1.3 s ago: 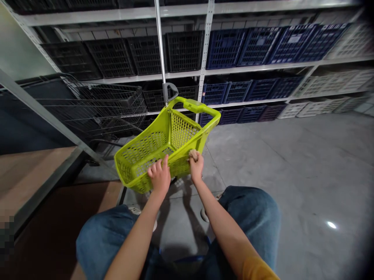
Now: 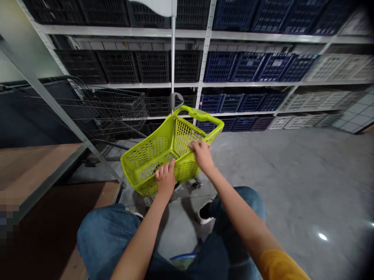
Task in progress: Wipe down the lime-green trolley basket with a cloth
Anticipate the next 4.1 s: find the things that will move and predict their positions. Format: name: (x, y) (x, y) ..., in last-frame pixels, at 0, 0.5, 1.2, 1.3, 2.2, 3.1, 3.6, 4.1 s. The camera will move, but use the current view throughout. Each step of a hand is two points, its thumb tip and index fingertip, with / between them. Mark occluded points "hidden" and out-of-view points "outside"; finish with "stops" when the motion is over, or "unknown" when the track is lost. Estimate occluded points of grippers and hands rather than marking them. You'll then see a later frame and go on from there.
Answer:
small beige cloth: (193, 145) (183, 154) (198, 146) (205, 141) (178, 159) (212, 140) (216, 137) (194, 152)
right hand: (195, 151)/(189, 146) (184, 159)/(180, 154) (200, 150)/(197, 146) (207, 145)/(205, 140) (180, 163)/(177, 158) (214, 142)/(211, 137) (220, 139)/(215, 133) (197, 156)/(193, 151)

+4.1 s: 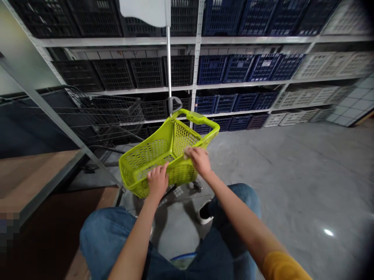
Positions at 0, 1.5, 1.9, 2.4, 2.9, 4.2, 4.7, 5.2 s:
small beige cloth: (188, 152) (173, 165) (213, 151) (215, 149) (215, 148) (185, 154) (207, 142) (165, 168)
left hand: (167, 175)/(167, 163) (167, 175)/(168, 162) (166, 174)/(167, 162) (167, 175)/(168, 162) (168, 175)/(167, 162) (170, 176)/(168, 164) (150, 182)/(148, 184) (148, 185)/(145, 182)
right hand: (192, 156)/(187, 152) (176, 170)/(172, 166) (199, 153)/(195, 149) (200, 151)/(197, 148) (199, 151)/(197, 148) (186, 158)/(182, 153) (195, 148)/(192, 144) (170, 174)/(162, 169)

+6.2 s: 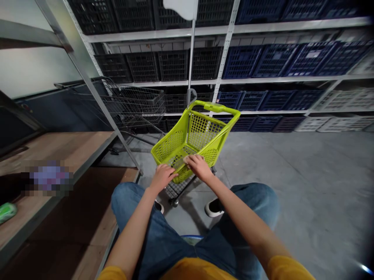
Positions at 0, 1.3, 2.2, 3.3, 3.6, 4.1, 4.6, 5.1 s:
small beige cloth: (187, 160) (184, 164) (197, 156) (184, 165) (190, 159) (183, 164) (181, 168) (180, 167)
right hand: (190, 163)/(186, 160) (187, 169)/(183, 168) (199, 162)/(193, 158) (188, 169)/(184, 167) (192, 163)/(191, 159) (187, 168)/(183, 167) (184, 171)/(182, 171) (182, 172)/(180, 172)

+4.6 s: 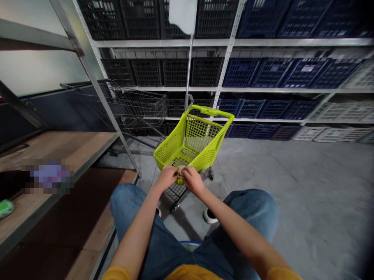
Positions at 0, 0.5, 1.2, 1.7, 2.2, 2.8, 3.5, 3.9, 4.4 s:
small beige cloth: (181, 170) (180, 170) (192, 160) (205, 157) (186, 170) (191, 167) (199, 156) (179, 170) (182, 170)
right hand: (184, 173)/(182, 174) (182, 175)/(180, 175) (194, 162)/(193, 164) (206, 163)/(205, 159) (193, 171)/(188, 168) (194, 169)/(190, 165) (201, 160)/(196, 154) (184, 173)/(180, 171) (183, 176)/(179, 176)

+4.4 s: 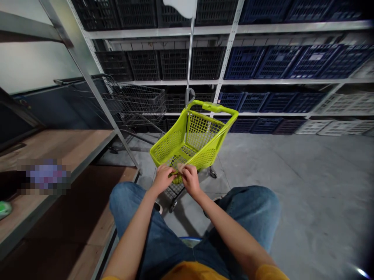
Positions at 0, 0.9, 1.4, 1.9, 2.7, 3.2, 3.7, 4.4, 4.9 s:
small beige cloth: (181, 168) (198, 158) (200, 157) (200, 158) (190, 178) (190, 178) (190, 181) (202, 168) hidden
left hand: (176, 176)/(175, 174) (173, 176)/(171, 173) (174, 176)/(172, 174) (174, 175)/(172, 174) (178, 175)/(175, 173) (180, 174)/(179, 171) (182, 174)/(182, 170) (193, 174)/(193, 171) (200, 173)/(199, 172)
right hand: (183, 175)/(179, 175) (198, 164)/(196, 161) (201, 160)/(200, 159) (198, 160)/(197, 160) (190, 173)/(191, 175) (189, 175)/(191, 178) (188, 180)/(190, 181) (200, 172)/(200, 170) unknown

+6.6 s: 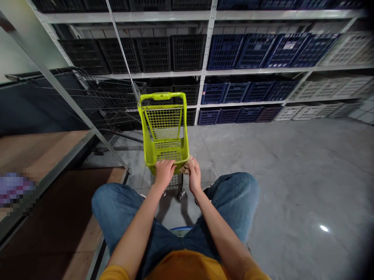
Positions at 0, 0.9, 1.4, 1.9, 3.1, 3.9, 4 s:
small beige cloth: (186, 167) (181, 167) (185, 176) (181, 175) (192, 153) (190, 153) (193, 149)
left hand: (175, 166)/(175, 163) (175, 168)/(175, 165) (175, 168)/(174, 165) (169, 168)/(169, 165) (176, 165)/(173, 161) (167, 165)/(165, 165) (167, 164)/(166, 165)
right hand: (190, 164)/(189, 160) (186, 171)/(180, 168) (187, 170)/(187, 168) (183, 170)/(184, 168) (191, 159)/(189, 152) (191, 158)/(185, 155) (193, 155)/(188, 152)

